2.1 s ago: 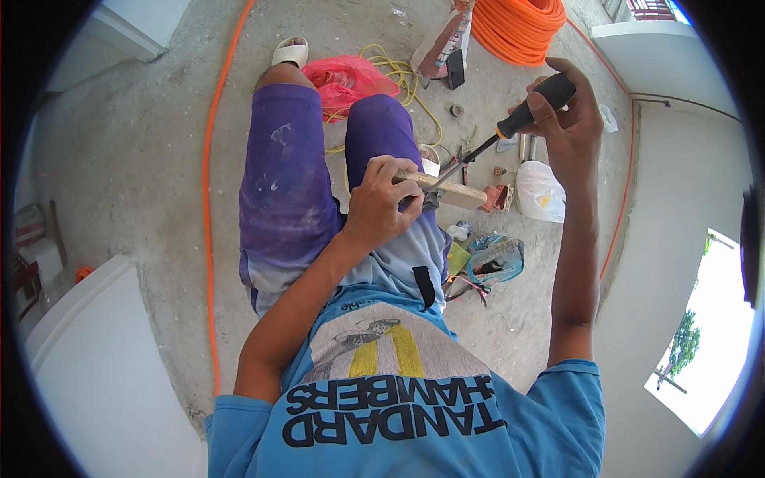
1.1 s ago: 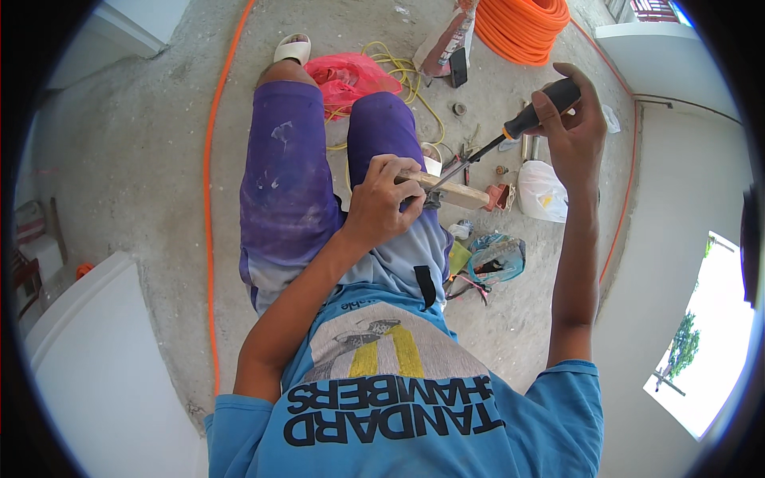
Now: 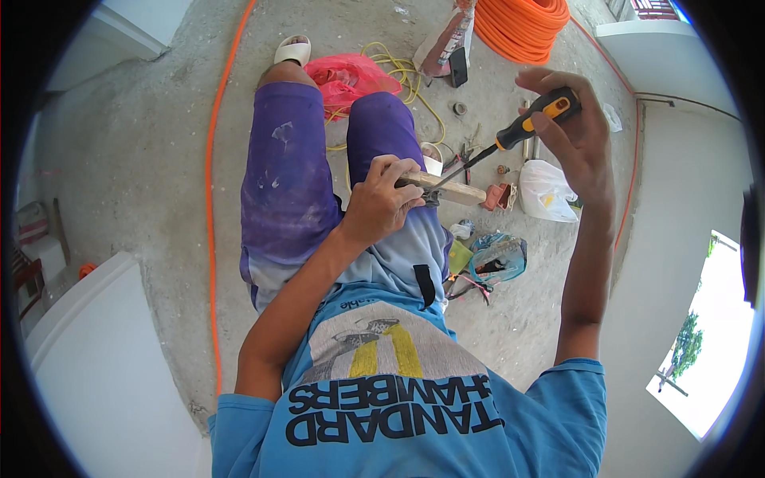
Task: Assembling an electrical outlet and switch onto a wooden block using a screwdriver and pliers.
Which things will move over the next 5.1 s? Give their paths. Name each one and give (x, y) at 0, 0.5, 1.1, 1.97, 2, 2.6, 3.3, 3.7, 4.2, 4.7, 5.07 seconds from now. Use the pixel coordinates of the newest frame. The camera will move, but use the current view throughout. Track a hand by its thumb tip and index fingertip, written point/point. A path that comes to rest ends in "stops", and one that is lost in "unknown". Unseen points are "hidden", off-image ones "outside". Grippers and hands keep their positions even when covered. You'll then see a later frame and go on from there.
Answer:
black and orange screwdriver: (508, 140) (515, 186) (518, 194) (520, 214) (518, 215) (526, 217) (523, 210) (518, 210) (518, 201) (520, 187) (518, 186)
right hand: (526, 110)/(540, 90) (555, 183)/(542, 163) (555, 197)/(539, 176) (562, 232)/(545, 204) (558, 231)/(543, 203) (563, 241)/(550, 217) (566, 227)/(550, 211) (559, 223)/(558, 202) (559, 211)/(550, 191) (560, 205)/(559, 181) (558, 206)/(571, 191)

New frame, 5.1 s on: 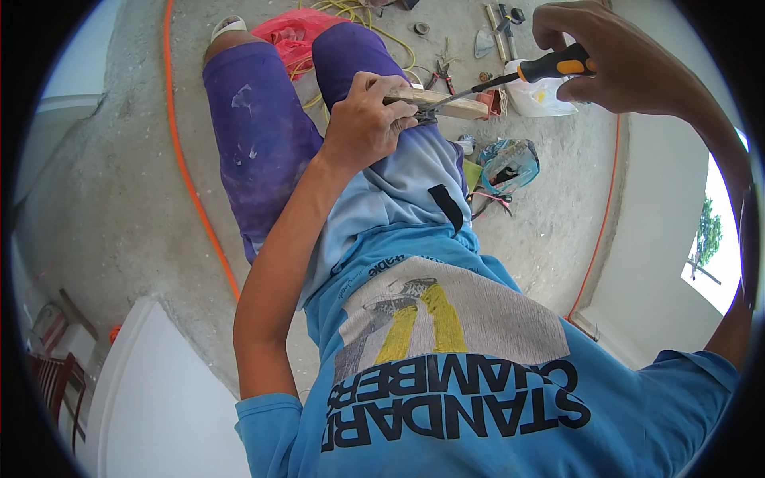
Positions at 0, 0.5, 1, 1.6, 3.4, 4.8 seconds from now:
black and orange screwdriver: (519, 75) (521, 73) (525, 74) (569, 47) (444, 127) (441, 122)
wooden block with electrical outlet: (430, 105) (426, 103) (423, 104) (395, 85) (367, 117) (373, 101)
left hand: (412, 120)/(411, 108) (409, 122)/(409, 107) (406, 123)/(405, 109) (394, 107)/(369, 88) (380, 161)/(346, 115) (402, 145)/(347, 95)
right hand: (569, 88)/(577, 71) (552, 71)/(554, 58) (543, 83)/(531, 65) (540, 68)/(546, 64) (439, 143)/(440, 145) (403, 131)/(405, 122)

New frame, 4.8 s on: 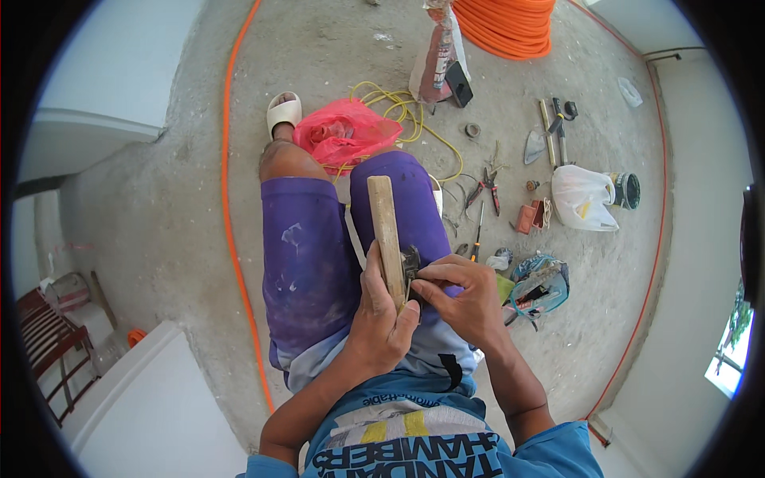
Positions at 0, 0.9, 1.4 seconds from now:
wooden block with electrical outlet: (392, 255) (372, 255) (347, 259)
left hand: (412, 304)/(369, 243) (374, 279)/(360, 241) (351, 275)/(355, 249)
right hand: (416, 291)/(420, 279) (405, 274)/(404, 266) (443, 273)/(448, 284)

